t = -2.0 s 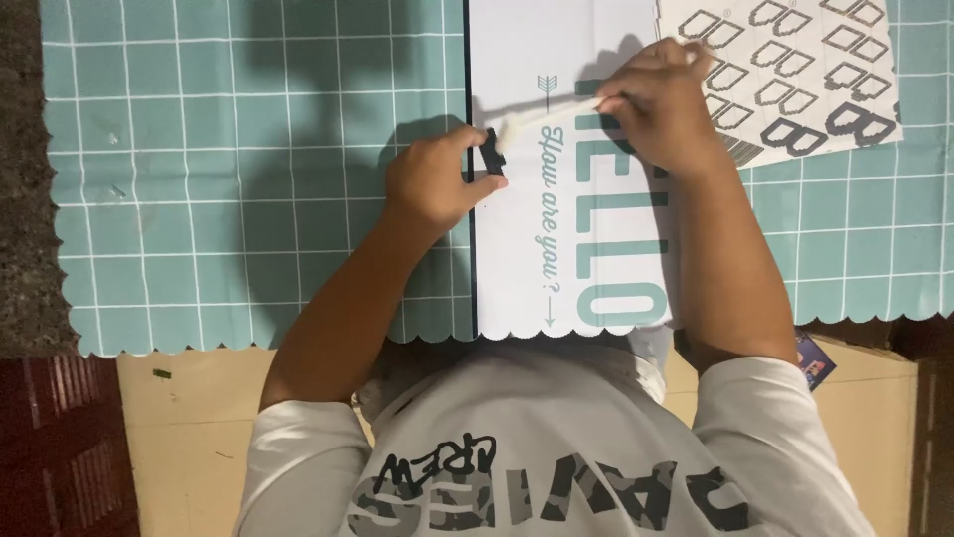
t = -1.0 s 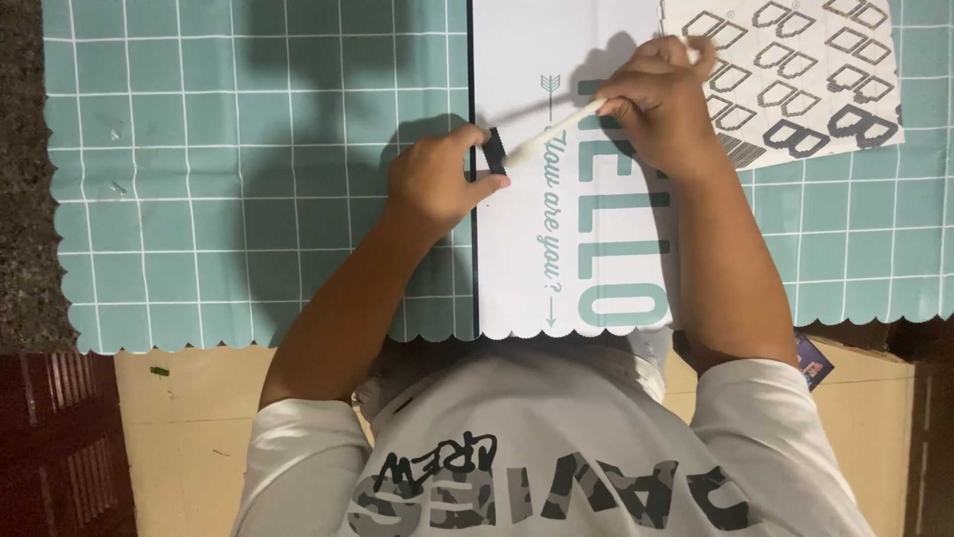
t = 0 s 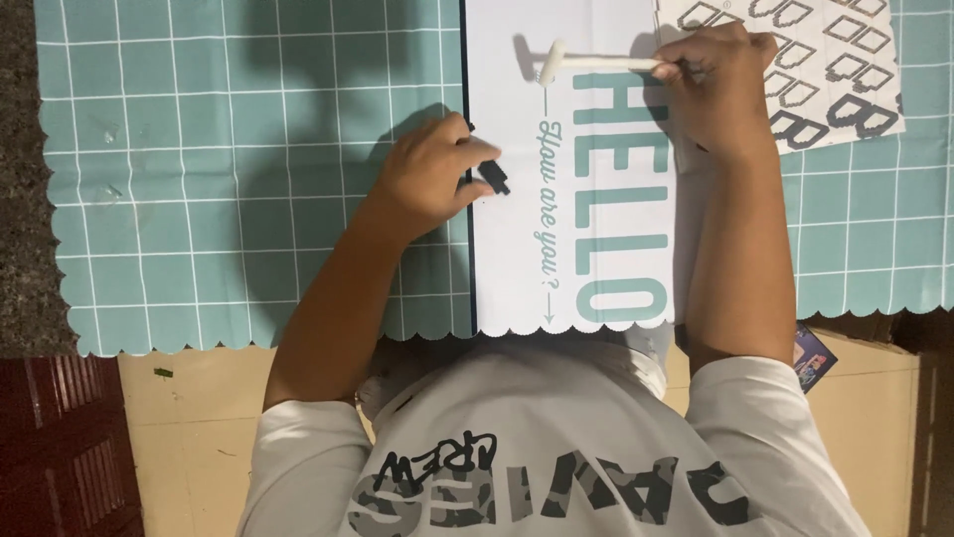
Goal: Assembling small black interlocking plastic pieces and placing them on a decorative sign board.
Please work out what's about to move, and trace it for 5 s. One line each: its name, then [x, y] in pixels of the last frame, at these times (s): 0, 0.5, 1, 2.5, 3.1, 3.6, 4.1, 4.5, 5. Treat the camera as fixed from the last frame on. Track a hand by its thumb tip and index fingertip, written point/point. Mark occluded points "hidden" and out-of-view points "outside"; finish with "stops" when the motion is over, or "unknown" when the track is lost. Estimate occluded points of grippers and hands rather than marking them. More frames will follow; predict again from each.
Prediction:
small white plastic mallet: [599, 63] [592, 87] [599, 96] [569, 142] [617, 121] [593, 75] [584, 130] [581, 130] [602, 58]
black interlocking brick assembly: [492, 176] [515, 156] [519, 174] [491, 169] [501, 169] [503, 169] [502, 172] [502, 172] [507, 163]
left hand: [486, 191]/[492, 158] [514, 177]/[508, 141] [521, 198]/[507, 164] [486, 177]/[484, 168] [482, 174]/[483, 170] [501, 183]/[499, 171] [501, 182]/[500, 167] [500, 183]/[499, 166] [493, 164]/[491, 158]
right hand: [661, 67]/[652, 66] [655, 85]/[644, 76] [668, 82]/[648, 77] [598, 119]/[603, 110] [637, 85]/[643, 87] [655, 75]/[653, 63] [618, 103]/[628, 91] [614, 97]/[627, 89] [671, 66]/[662, 70]

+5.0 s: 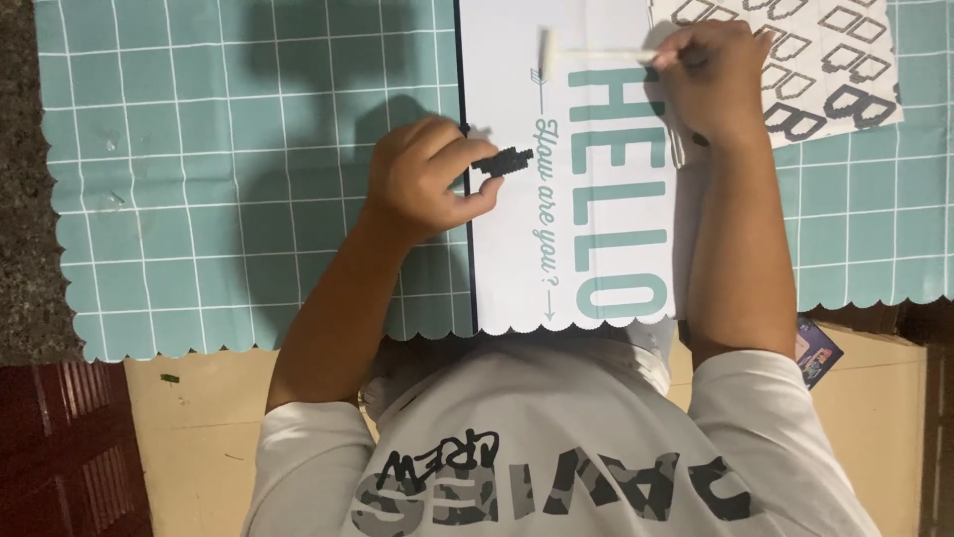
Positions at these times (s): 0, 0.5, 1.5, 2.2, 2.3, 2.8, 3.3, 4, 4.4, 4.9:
black interlocking brick assembly: [502, 161] [498, 155] [464, 129] [483, 151] [483, 151] [484, 152] [490, 154] [496, 160] stops
tiny black plastic brick: hidden hidden [522, 128] [520, 150] [519, 152] [518, 152] [519, 152] hidden hidden hidden
left hand: [489, 162]/[487, 156] [485, 155]/[477, 144] [459, 129]/[453, 127] [488, 153]/[483, 148] [488, 153]/[481, 147] [487, 158]/[479, 150] [491, 163]/[483, 154] [497, 170]/[487, 157] stops
right hand: [666, 61]/[657, 66] [558, 144]/[550, 90] [523, 131]/[517, 129] [523, 156]/[528, 138] [520, 158]/[526, 139] [518, 156]/[524, 140] [519, 156]/[525, 140] [524, 161]/[531, 150] [522, 165]/[528, 152] [530, 172]/[528, 156]

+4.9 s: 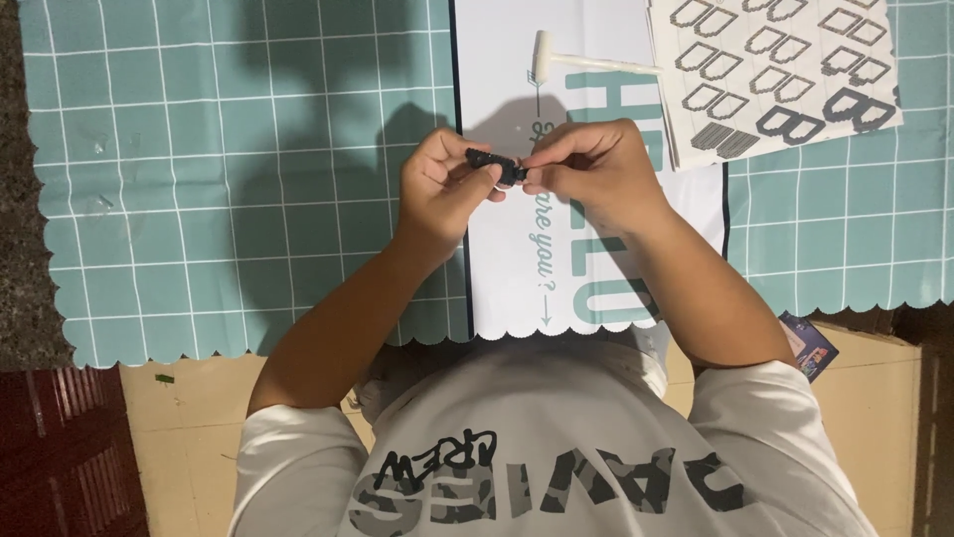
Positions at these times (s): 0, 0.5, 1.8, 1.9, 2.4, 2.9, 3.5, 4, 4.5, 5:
left hand: [492, 173]/[486, 159] [484, 166]/[481, 154] [485, 164]/[482, 153] [487, 166]/[481, 153] [491, 171]/[484, 156] [490, 169]/[484, 157] [488, 164]/[482, 155] [487, 151]/[479, 141] [490, 161]/[483, 148] [477, 173]/[475, 148]
right hand: [526, 178]/[524, 162] [517, 175]/[514, 150] [514, 170]/[518, 158] [513, 170]/[517, 158] [515, 169]/[519, 159] [517, 171]/[522, 162] [517, 167]/[519, 157] [517, 162]/[517, 149] [606, 97]/[615, 63] [633, 83]/[635, 73]

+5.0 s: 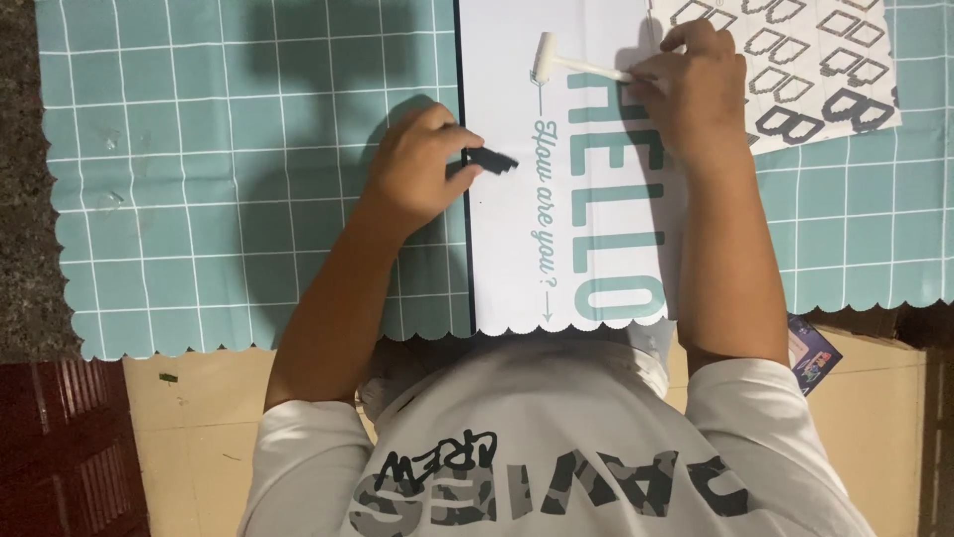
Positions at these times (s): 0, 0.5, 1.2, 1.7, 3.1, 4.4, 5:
small white plastic mallet: [590, 69] [587, 81] [591, 155] [562, 175] [567, 175] [776, 46] [572, 140]
left hand: [480, 169]/[478, 145] [490, 159]/[476, 145] [487, 175]/[487, 156] [487, 176]/[487, 156] [486, 176]/[486, 158] [485, 160]/[478, 147] [462, 161]/[468, 155]
right hand: [635, 83]/[637, 72] [645, 104]/[645, 106] [610, 219]/[618, 230] [600, 224]/[609, 228] [604, 222]/[610, 228] [730, 101]/[718, 108] [613, 165]/[607, 162]

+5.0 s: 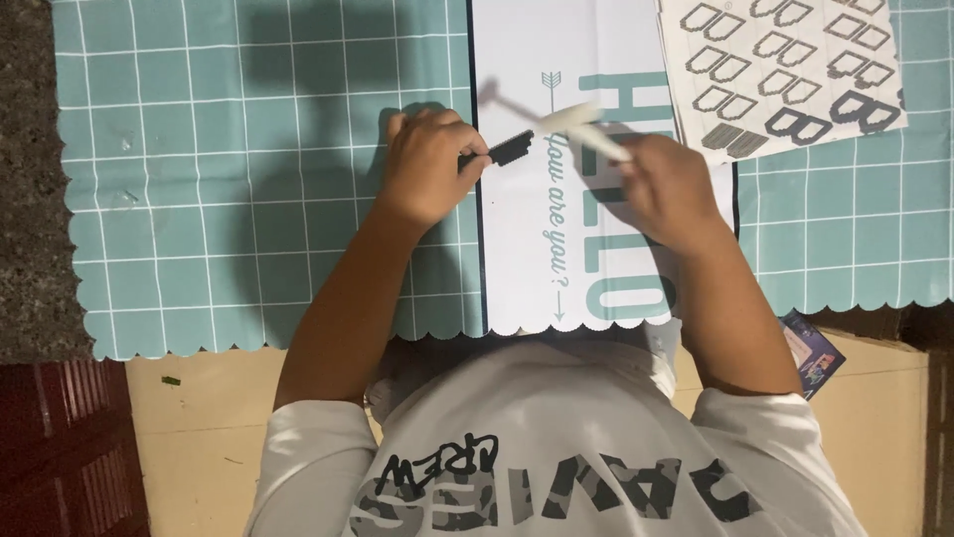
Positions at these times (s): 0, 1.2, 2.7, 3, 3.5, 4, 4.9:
small white plastic mallet: [593, 137] [609, 118] [561, 150] [566, 167] [558, 180] [558, 162] [586, 118]
left hand: [477, 160]/[483, 155] [510, 170]/[481, 140] [515, 194]/[500, 140] [508, 196]/[501, 139] [498, 203]/[503, 144] [496, 201]/[503, 146] [519, 181]/[485, 119]
right hand: [629, 163]/[622, 160] [650, 144]/[634, 156] [601, 166]/[596, 160] [616, 178]/[604, 182] [609, 186]/[597, 191] [603, 177]/[597, 179] [633, 154]/[625, 151]

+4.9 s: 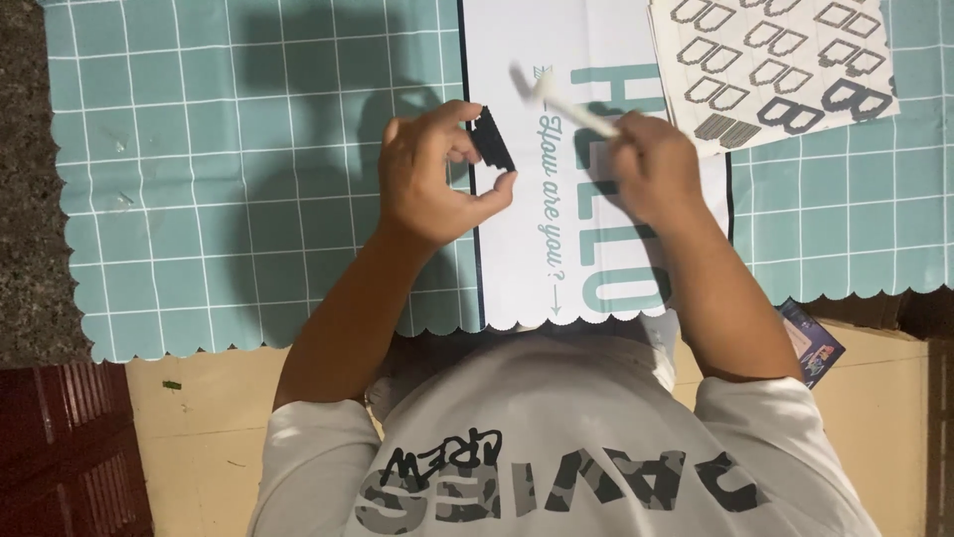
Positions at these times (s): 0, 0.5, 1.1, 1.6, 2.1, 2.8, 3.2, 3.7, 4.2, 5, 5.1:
small white plastic mallet: [577, 112] [580, 107] [580, 107] [580, 107] [580, 107] [580, 107] [580, 107] [580, 107] [580, 107] [560, 143] [559, 143]
black interlocking brick assembly: [490, 140] [529, 172] [545, 172] [554, 173] [557, 167] [546, 191] [542, 176] [545, 179] [545, 179] [498, 147] [498, 147]
left hand: [510, 175]/[474, 113] [536, 197]/[516, 138] [526, 171]/[527, 164] [525, 168]/[528, 164] [525, 167]/[529, 166] [541, 186]/[540, 181] [534, 173]/[533, 167] [537, 183]/[537, 176] [539, 181]/[542, 172] [489, 192]/[489, 112] [492, 183]/[491, 124]
right hand: [625, 147]/[616, 145] [561, 191]/[546, 177] [572, 171]/[570, 169] [579, 162]/[585, 168] [558, 182]/[564, 182] [553, 189]/[557, 186] [549, 190]/[553, 179] [553, 190]/[557, 176] [554, 186]/[554, 175] [596, 146]/[599, 137] [593, 146]/[596, 138]

